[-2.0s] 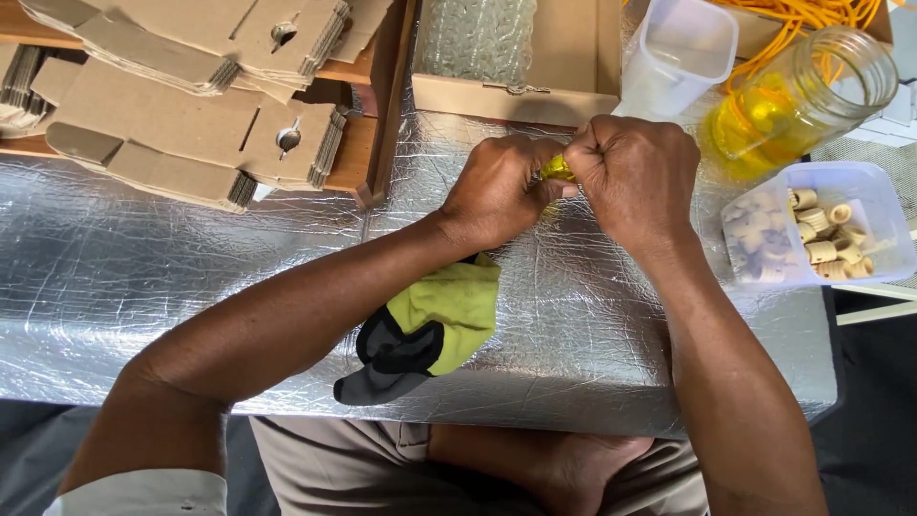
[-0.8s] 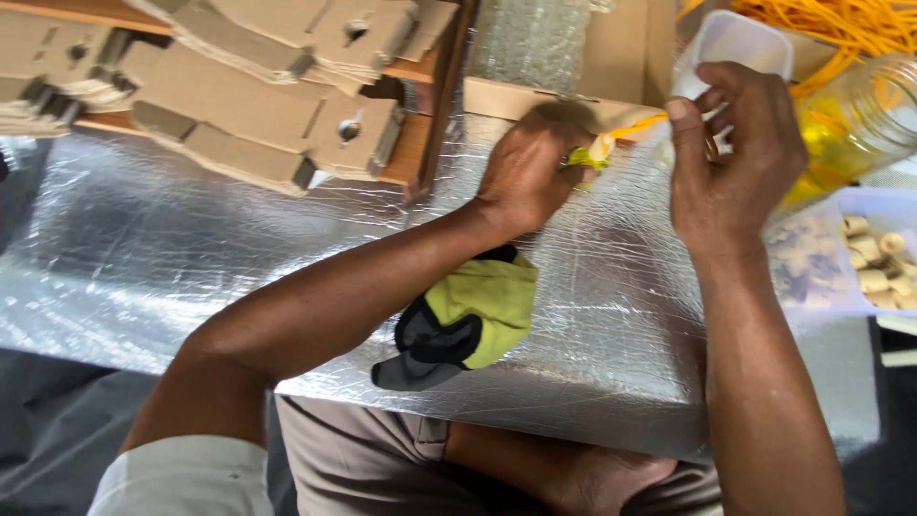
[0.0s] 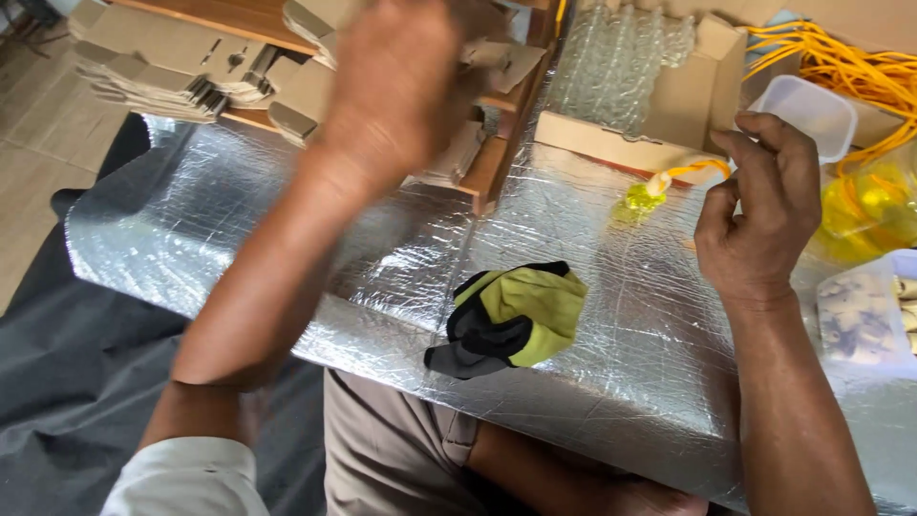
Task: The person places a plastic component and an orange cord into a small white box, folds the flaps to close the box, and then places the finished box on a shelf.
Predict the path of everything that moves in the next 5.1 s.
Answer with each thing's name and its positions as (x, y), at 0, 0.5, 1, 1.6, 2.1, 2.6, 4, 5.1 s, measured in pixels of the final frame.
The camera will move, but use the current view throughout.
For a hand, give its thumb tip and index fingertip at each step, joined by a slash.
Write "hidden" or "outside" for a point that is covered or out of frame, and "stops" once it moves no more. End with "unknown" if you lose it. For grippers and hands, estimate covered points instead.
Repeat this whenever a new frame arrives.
small white folding box with brown inside: (327, 20) (379, 40) (426, 58) (415, 37) outside hidden (684, 246) (666, 283)
right hand: (747, 191)/(720, 132) (547, 121)/(546, 83) (451, 86)/(462, 43) (452, 62)/(463, 25) (458, 5)/outside (445, 95)/outside (733, 258)/(752, 176) (731, 252)/(754, 205)

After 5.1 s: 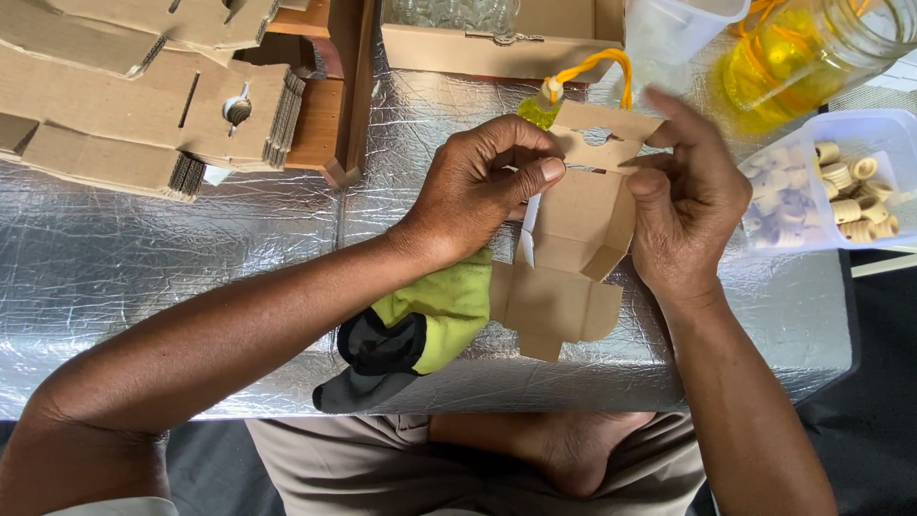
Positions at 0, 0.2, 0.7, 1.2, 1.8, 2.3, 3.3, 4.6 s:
small white folding box with brown inside: (573, 241) (574, 243) (571, 240) (569, 241) (567, 244) (563, 247) (561, 257) (558, 265)
left hand: (557, 167)/(553, 163) (556, 167)/(549, 162) (554, 162)/(544, 128) (553, 164)/(557, 138) (549, 165)/(557, 140) (547, 161)/(556, 146) (553, 172)/(557, 165) (558, 184)/(575, 153)
right hand: (643, 175)/(660, 101) (660, 159)/(626, 139) (624, 141)/(620, 121) (622, 146)/(608, 128) (613, 155)/(593, 140) (605, 162)/(585, 140) (579, 186)/(576, 162) (574, 180)/(578, 177)

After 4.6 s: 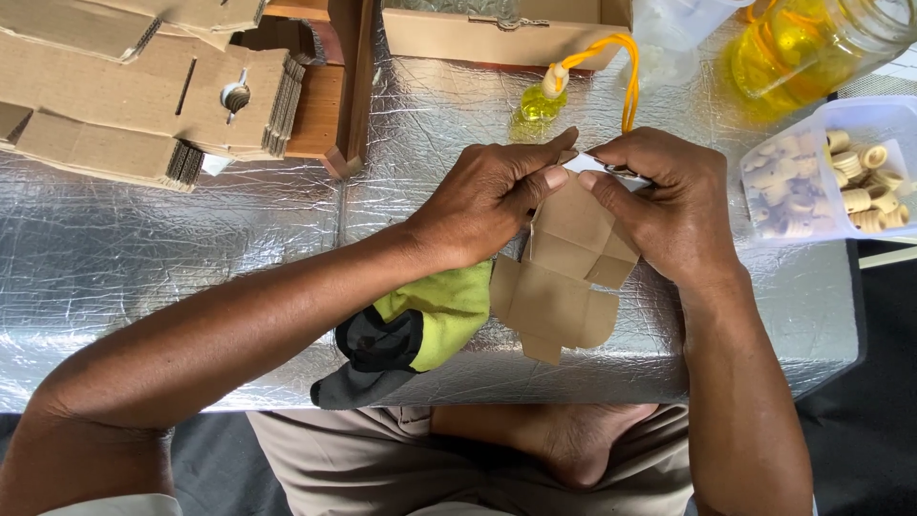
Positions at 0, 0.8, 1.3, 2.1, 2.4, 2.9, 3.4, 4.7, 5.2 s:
small white folding box with brown inside: (563, 255) (587, 265) (597, 235) (588, 245) (591, 243) (589, 244) (590, 252) (599, 262) (600, 231)
left hand: (564, 173)/(581, 141) (586, 199)/(598, 153) (563, 154)/(570, 129) (567, 179)/(564, 141) (568, 165)/(567, 134) (557, 157)/(563, 138) (539, 157)/(572, 129) (570, 194)/(573, 165) (546, 141)/(558, 119)
right hand: (580, 169)/(584, 165) (715, 136)/(699, 42) (710, 103)/(681, 99) (597, 152)/(603, 139) (592, 148)/(592, 147) (584, 151)/(579, 147) (595, 148)/(585, 146) (613, 144)/(592, 122) (656, 181)/(628, 106)

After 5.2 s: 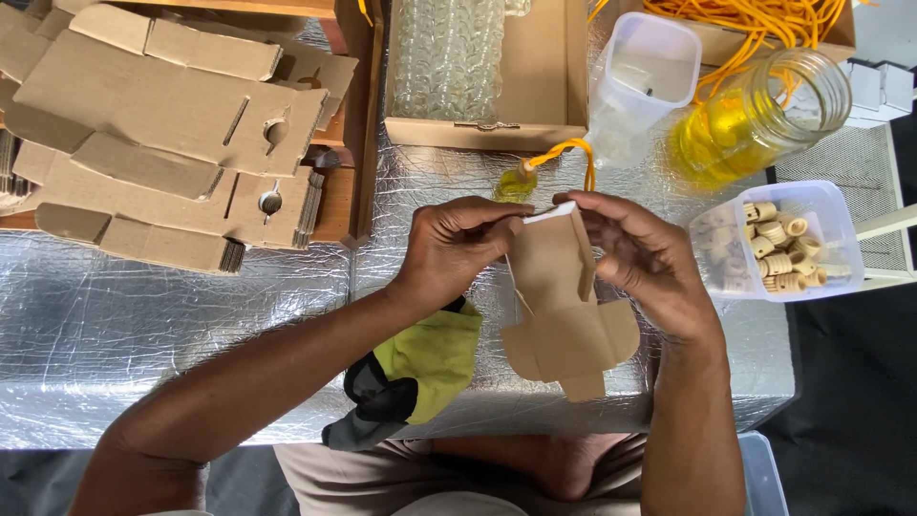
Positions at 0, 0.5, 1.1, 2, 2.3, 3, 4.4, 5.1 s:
small yellow bottle with wooden cap and orange cord: (517, 182) (517, 182) (517, 182) (517, 182) (517, 182) (517, 182) (583, 338) (475, 204)
small white folding box with brown inside: (562, 298) (561, 315) (549, 265) (545, 203) (550, 199) (498, 143) (536, 189) (490, 215)
left hand: (519, 223)/(527, 206) (516, 242)/(541, 216) (477, 225)/(499, 164) (454, 198)/(457, 127) (468, 204)/(476, 147) (407, 142)/(405, 111) (463, 177)/(464, 154) (467, 179)/(477, 152)
right hand: (600, 264)/(581, 198) (570, 287)/(568, 214) (589, 312)/(596, 229) (559, 267)/(544, 267) (536, 258)/(527, 254) (645, 188)/(645, 162) (592, 320)/(594, 313) (489, 183)/(486, 140)

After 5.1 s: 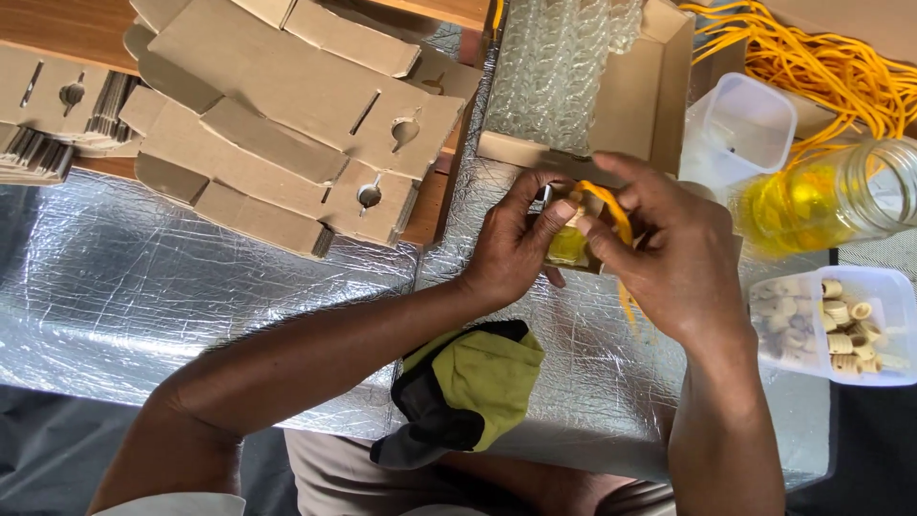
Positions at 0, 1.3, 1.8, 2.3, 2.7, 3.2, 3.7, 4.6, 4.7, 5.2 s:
small yellow bottle with wooden cap and orange cord: (572, 234) (556, 223) (557, 221) (557, 221) (562, 222) (566, 215) (581, 217) (570, 225) stops
small white folding box with brown inside: (580, 247) (610, 198) (609, 195) (599, 191) (601, 197) (602, 200) (609, 207) (608, 202) stops
left hand: (568, 207)/(572, 181) (550, 182)/(554, 167) (548, 175)/(546, 157) (553, 180)/(551, 162) (564, 184)/(559, 162) (585, 210)/(573, 173) (597, 236)/(589, 180) (580, 197)/(570, 166) (575, 196)/(566, 165) (568, 183)/(557, 160)
right hand: (588, 216)/(594, 173) (535, 276)/(583, 225) (605, 244)/(596, 224) (568, 228)/(568, 233) (568, 237)/(569, 235) (577, 242)/(575, 243) (576, 232)/(589, 250) (588, 242)/(583, 220) (598, 232)/(595, 208) (594, 243)/(597, 206)

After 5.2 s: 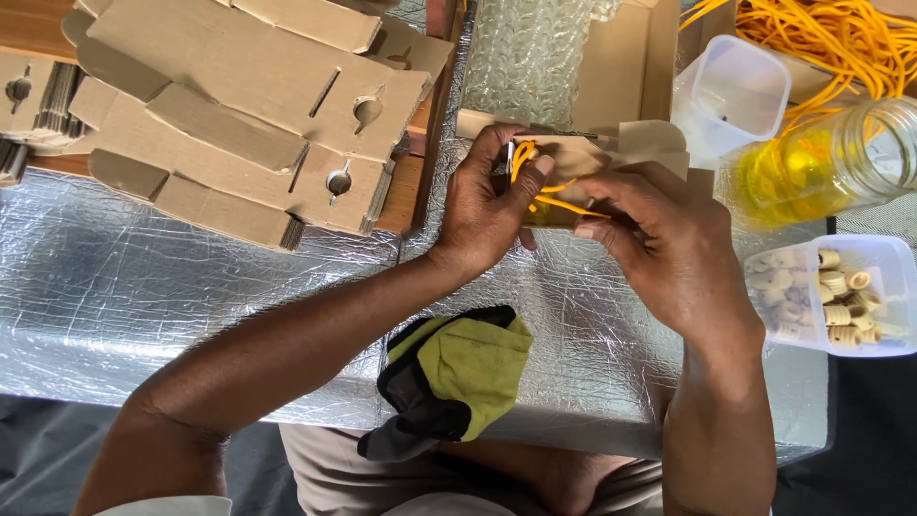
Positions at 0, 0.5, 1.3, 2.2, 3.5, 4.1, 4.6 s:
small yellow bottle with wooden cap and orange cord: (545, 205) (552, 208) (545, 209) (534, 192) (553, 200) (563, 181) (548, 208)
small white folding box with brown inside: (590, 173) (593, 185) (589, 197) (603, 180) (576, 188) (577, 179) (561, 204)
left hand: (548, 161)/(537, 138) (560, 178)/(553, 148) (557, 173)/(550, 146) (541, 153)/(536, 131) (556, 169)/(562, 133) (542, 154)/(566, 122) (527, 172)/(563, 137)
right hand: (577, 224)/(578, 185) (590, 206)/(585, 203) (617, 172)/(626, 159) (697, 160)/(723, 79) (559, 249)/(593, 129) (564, 236)/(611, 124) (573, 285)/(609, 145)

